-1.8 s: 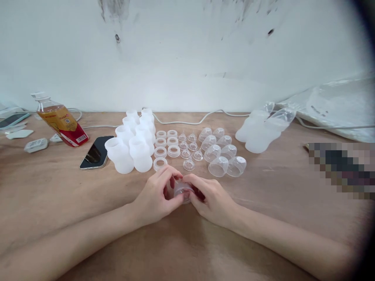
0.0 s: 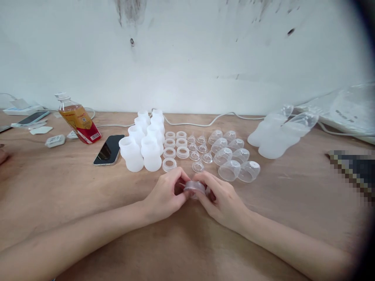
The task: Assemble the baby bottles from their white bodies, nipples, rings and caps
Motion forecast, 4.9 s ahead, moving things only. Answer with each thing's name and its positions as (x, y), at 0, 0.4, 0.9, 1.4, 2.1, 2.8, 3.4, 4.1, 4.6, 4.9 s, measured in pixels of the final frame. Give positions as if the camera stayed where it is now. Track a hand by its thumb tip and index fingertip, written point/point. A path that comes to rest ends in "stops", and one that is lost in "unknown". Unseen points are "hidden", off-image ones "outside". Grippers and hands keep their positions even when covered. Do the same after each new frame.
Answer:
translucent screw ring: (195, 187) (195, 192) (194, 197) (195, 192) (191, 189) (197, 172) (200, 170) (207, 162) stops
clear silicone nipple: (195, 193) (194, 197) (193, 192) (194, 184) (194, 179) (203, 167) (204, 165) (209, 162) stops
white baby bottle body: (151, 155) (151, 155) (151, 155) (151, 155) (151, 155) (151, 155) (151, 156) (188, 183) (179, 177) (180, 177)
left hand: (193, 191)/(190, 187) (190, 195)/(186, 191) (184, 197)/(183, 196) (183, 193)/(185, 193) (186, 183)/(187, 185) (178, 175)/(189, 167) (156, 157)/(146, 133) (193, 201)/(192, 182) (183, 190)/(183, 178) (183, 190)/(184, 177)
right hand: (197, 189)/(194, 187) (200, 196)/(192, 189) (202, 197)/(191, 194) (201, 194)/(192, 180) (193, 193)/(184, 175) (202, 177)/(193, 164) (207, 169)/(197, 167) (216, 159)/(203, 164) (219, 156)/(204, 161) (217, 159)/(203, 161)

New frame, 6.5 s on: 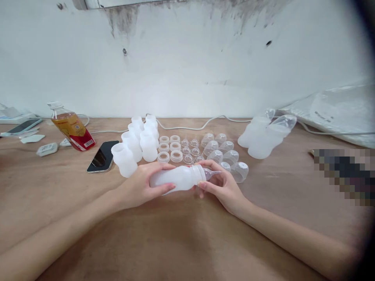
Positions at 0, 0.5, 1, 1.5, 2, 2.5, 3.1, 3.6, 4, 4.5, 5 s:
translucent screw ring: (199, 175) (197, 177) (195, 180) (195, 180) (195, 180) (194, 183) (187, 171) (182, 166) (176, 161) (178, 166) (178, 165)
clear silicone nipple: (210, 174) (207, 176) (205, 179) (206, 180) (205, 179) (206, 183) (196, 164) (190, 159) (182, 154) (184, 160) (186, 158)
white baby bottle body: (174, 179) (174, 179) (173, 182) (173, 184) (176, 183) (175, 186) (170, 182) (167, 178) (164, 178) stops
clear dome cap: (240, 172) (240, 172) (240, 172) (240, 172) (240, 172) (240, 172) (240, 172) (217, 169) (201, 167) (199, 165) (206, 159)
left hand: (174, 186)/(177, 171) (176, 188)/(174, 173) (176, 191)/(172, 176) (179, 195)/(181, 175) (175, 187)/(178, 173) (182, 198)/(181, 172) (178, 191)/(173, 168) (176, 187)/(173, 170) (171, 184)/(168, 169) stops
right hand: (196, 183)/(196, 168) (194, 185)/(195, 170) (194, 189)/(194, 173) (192, 190)/(191, 173) (192, 179)/(191, 176) (191, 195)/(191, 174) (244, 179)/(245, 159) unknown

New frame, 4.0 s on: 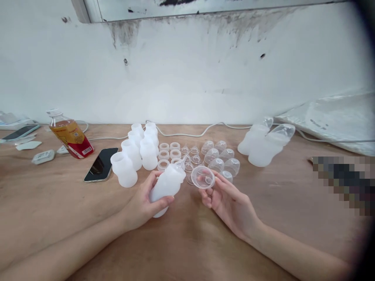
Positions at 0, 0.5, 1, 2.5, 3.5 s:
translucent screw ring: (178, 171) (179, 176) (179, 175) (189, 195) (326, 139)
clear silicone nipple: (183, 163) (185, 169) (187, 168) (199, 189) (340, 126)
white baby bottle body: (165, 189) (165, 191) (164, 189) (171, 207) (299, 163)
clear dome cap: (203, 177) (201, 175) (208, 169) (199, 189) (339, 127)
left hand: (173, 195)/(169, 179) (174, 198)/(170, 181) (172, 198)/(170, 181) (181, 218)/(178, 197) (184, 221)/(186, 204)
right hand: (211, 177)/(204, 173) (215, 177)/(209, 167) (217, 176)/(213, 162) (203, 195)/(194, 176) (332, 125)/(327, 119)

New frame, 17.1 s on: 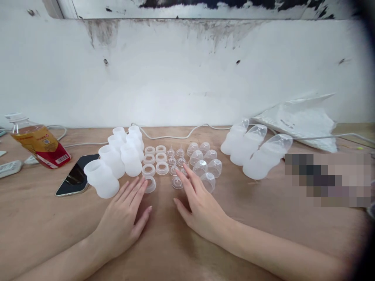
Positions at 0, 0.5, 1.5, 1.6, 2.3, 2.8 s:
translucent screw ring: (149, 184) (158, 201) (166, 194) (166, 192) stops
clear silicone nipple: (177, 183) (170, 195) (169, 197) (169, 195) (171, 191) (167, 197)
left hand: (147, 209)/(151, 181) (158, 205)/(161, 198) (160, 201)/(166, 183) (161, 201)/(167, 183) (161, 192)/(163, 189) (163, 193)/(161, 194)
right hand: (181, 197)/(176, 172) (178, 196)/(163, 191) (172, 194)/(168, 192) (170, 192)/(166, 190) (166, 189)/(163, 183) (166, 197)/(160, 190)

